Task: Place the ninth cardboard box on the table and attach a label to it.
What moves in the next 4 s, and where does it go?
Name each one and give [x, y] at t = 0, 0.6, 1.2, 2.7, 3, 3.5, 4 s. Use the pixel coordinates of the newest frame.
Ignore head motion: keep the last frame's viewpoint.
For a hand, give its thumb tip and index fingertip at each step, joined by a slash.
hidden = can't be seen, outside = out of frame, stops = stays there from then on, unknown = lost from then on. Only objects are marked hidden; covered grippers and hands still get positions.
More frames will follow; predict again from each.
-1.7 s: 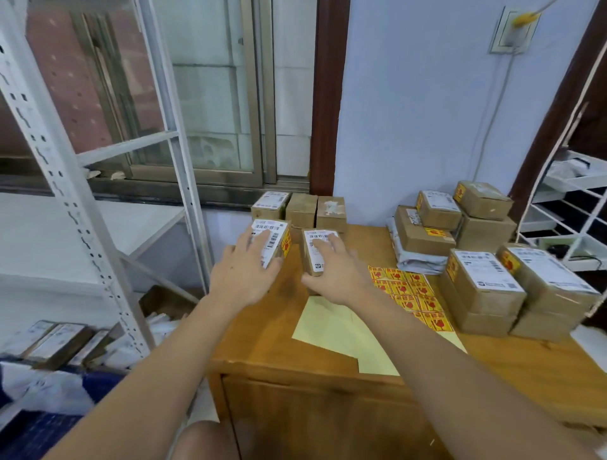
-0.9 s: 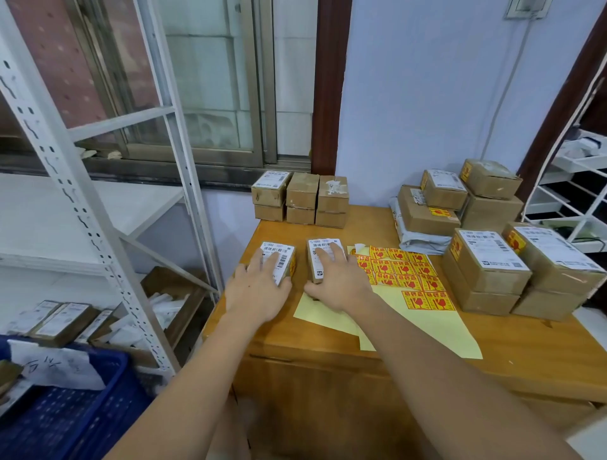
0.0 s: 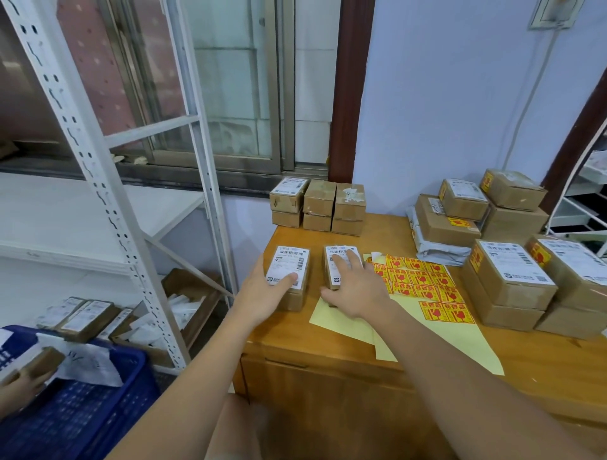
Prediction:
cardboard box with shipping label, marked 4-4: [287, 275] [286, 275] [288, 275] [329, 285] stops
small cardboard box with shipping label and handwriting: [342, 267] [341, 255] [340, 243] stops
left hand: [296, 271]/[275, 252] [297, 274]/[282, 259] [297, 276]/[281, 260] [337, 282]/[318, 254] [346, 285]/[326, 259] [337, 261]/[319, 242] [431, 303]/[429, 278]
right hand: [319, 287]/[335, 252] [321, 276]/[335, 244] [317, 258]/[334, 233] [333, 300]/[344, 262] [343, 302]/[349, 268] [354, 301]/[365, 263] [435, 314]/[434, 295]

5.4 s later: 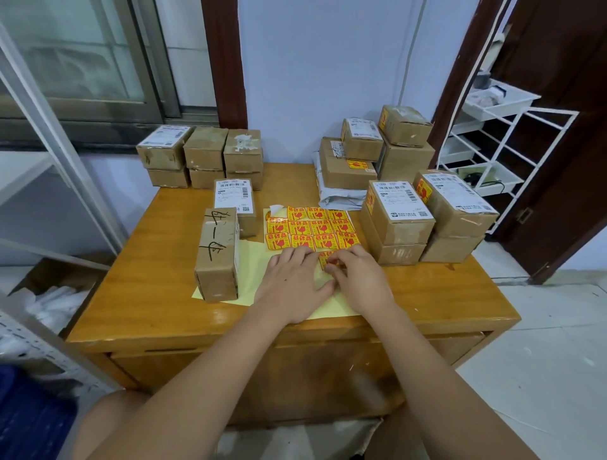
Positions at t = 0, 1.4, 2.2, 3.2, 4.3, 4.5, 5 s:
yellow and red fragile sticker: [325, 260] [323, 255] [330, 250] [327, 244] [311, 254] stops
yellow and red fragile sticker: hidden hidden hidden [345, 241] [337, 252] [338, 255] [338, 262]
left hand: [335, 273]/[319, 248] [323, 270]/[319, 258] [324, 270]/[320, 257] [323, 269]/[320, 258] [305, 251]/[306, 257] [304, 250]/[304, 258] [304, 247]/[298, 264]
right hand: [328, 263]/[328, 257] [334, 259]/[336, 262] [338, 256]/[338, 257] [344, 251]/[344, 253] [328, 263]/[332, 256] [339, 251]/[349, 233] [345, 252]/[346, 256]

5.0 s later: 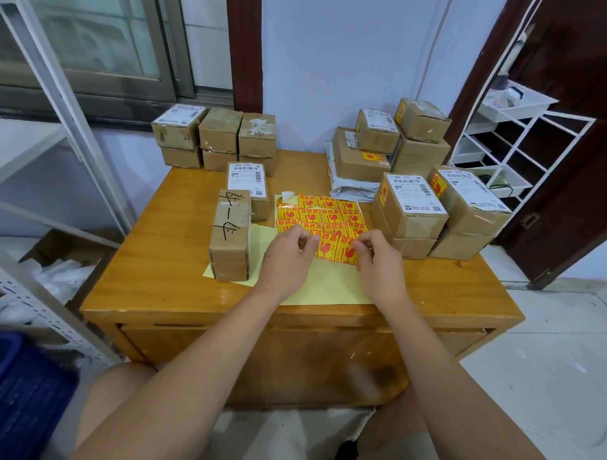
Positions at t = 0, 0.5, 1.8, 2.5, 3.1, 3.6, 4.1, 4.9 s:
yellow and red fragile sticker: [325, 246] [318, 244] [321, 223] [243, 189] [231, 201] [231, 202] [234, 203] [237, 204]
left hand: [316, 234]/[308, 251] [310, 232]/[303, 247] [318, 217]/[313, 231] [244, 215]/[213, 189] [243, 215]/[225, 203] [243, 216]/[217, 183] stops
right hand: [356, 242]/[356, 246] [344, 250]/[349, 243] [333, 225]/[332, 220] [246, 188]/[251, 179] [233, 199]/[235, 191] [232, 202]/[233, 193] [219, 194]/[241, 175] [239, 190]/[239, 188]

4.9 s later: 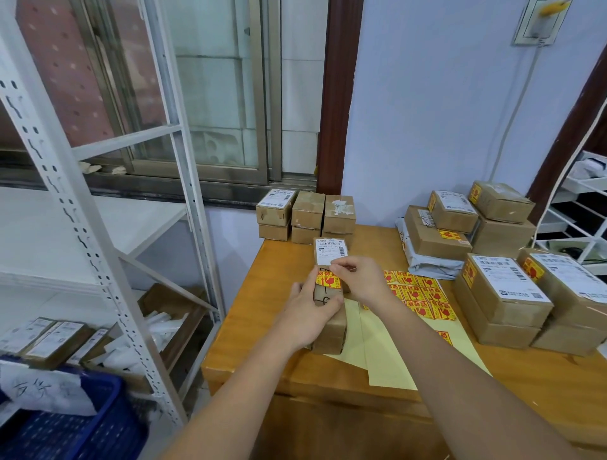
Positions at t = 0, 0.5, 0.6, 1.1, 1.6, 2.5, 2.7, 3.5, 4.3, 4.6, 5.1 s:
left hand: [339, 292]/[316, 261] [340, 293]/[316, 261] [341, 293]/[318, 260] [340, 291]/[325, 270] [339, 291]/[323, 272] [324, 273]/[312, 272] [324, 275]/[311, 260] [331, 269]/[324, 270] [327, 272]/[327, 271] [317, 267]/[319, 264] [318, 269]/[317, 264]
right hand: [331, 266]/[330, 264] [331, 280]/[335, 262] [327, 266]/[332, 263] [312, 276]/[329, 266] [312, 277]/[327, 264] [336, 283]/[332, 262] [336, 283]/[334, 262] [334, 283]/[333, 262] [334, 283]/[333, 261] [334, 283]/[333, 262] [323, 268]/[329, 271]

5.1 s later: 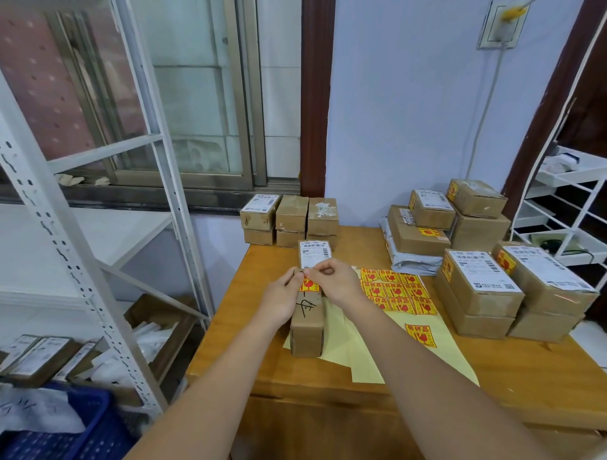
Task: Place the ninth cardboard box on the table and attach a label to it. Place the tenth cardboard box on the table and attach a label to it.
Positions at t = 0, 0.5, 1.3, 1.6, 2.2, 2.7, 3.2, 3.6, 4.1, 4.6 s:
cardboard box with shipping label, marked 4-4: [307, 315] [308, 314] [309, 315] [310, 314] [310, 313] [303, 305] [391, 277] [554, 241] [557, 257] [564, 255]
yellow and red fragile sticker: [309, 283] [309, 283] [307, 282] [307, 283] [306, 283] [296, 277] [381, 245] [515, 221] [520, 240] [524, 243]
left hand: [300, 271]/[300, 266] [298, 270]/[302, 265] [304, 263]/[298, 277] [302, 268]/[301, 273] [297, 287]/[296, 279] [297, 286]/[289, 264] [375, 257]/[368, 238] [450, 313]/[433, 293] [448, 326]/[434, 309] [433, 322]/[419, 301]
right hand: [305, 269]/[312, 272] [313, 271]/[312, 265] [307, 281]/[315, 266] [308, 277]/[316, 263] [310, 279]/[317, 265] [303, 285]/[303, 262] [383, 257]/[388, 233] [519, 234]/[538, 209] [529, 241]/[537, 224] [525, 227]/[531, 219]

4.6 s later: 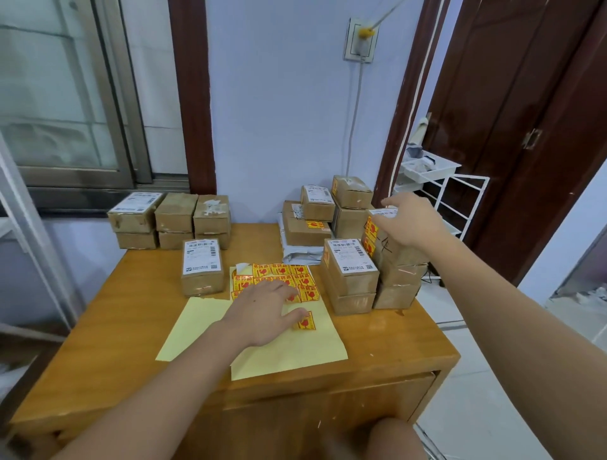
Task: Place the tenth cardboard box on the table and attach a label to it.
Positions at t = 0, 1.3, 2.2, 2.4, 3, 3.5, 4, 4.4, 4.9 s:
small cardboard box with shipping label and handwriting: [202, 267] [188, 268] [186, 314] [185, 315] [188, 291] [193, 288] [183, 308] stops
left hand: [306, 307]/[298, 289] [196, 261]/[179, 243] [181, 294]/[174, 271] [208, 283]/[201, 267] [168, 279]/[167, 258] [187, 281]/[172, 258] [190, 295]/[185, 274] [193, 292]/[170, 266] [276, 315]/[277, 285]
right hand: [372, 215]/[379, 208] [237, 304]/[240, 280] [200, 310]/[203, 290] [201, 307]/[212, 286] [203, 300]/[210, 283] [176, 323]/[210, 270] [168, 331]/[197, 282] [183, 338]/[204, 281] [300, 311]/[299, 298]

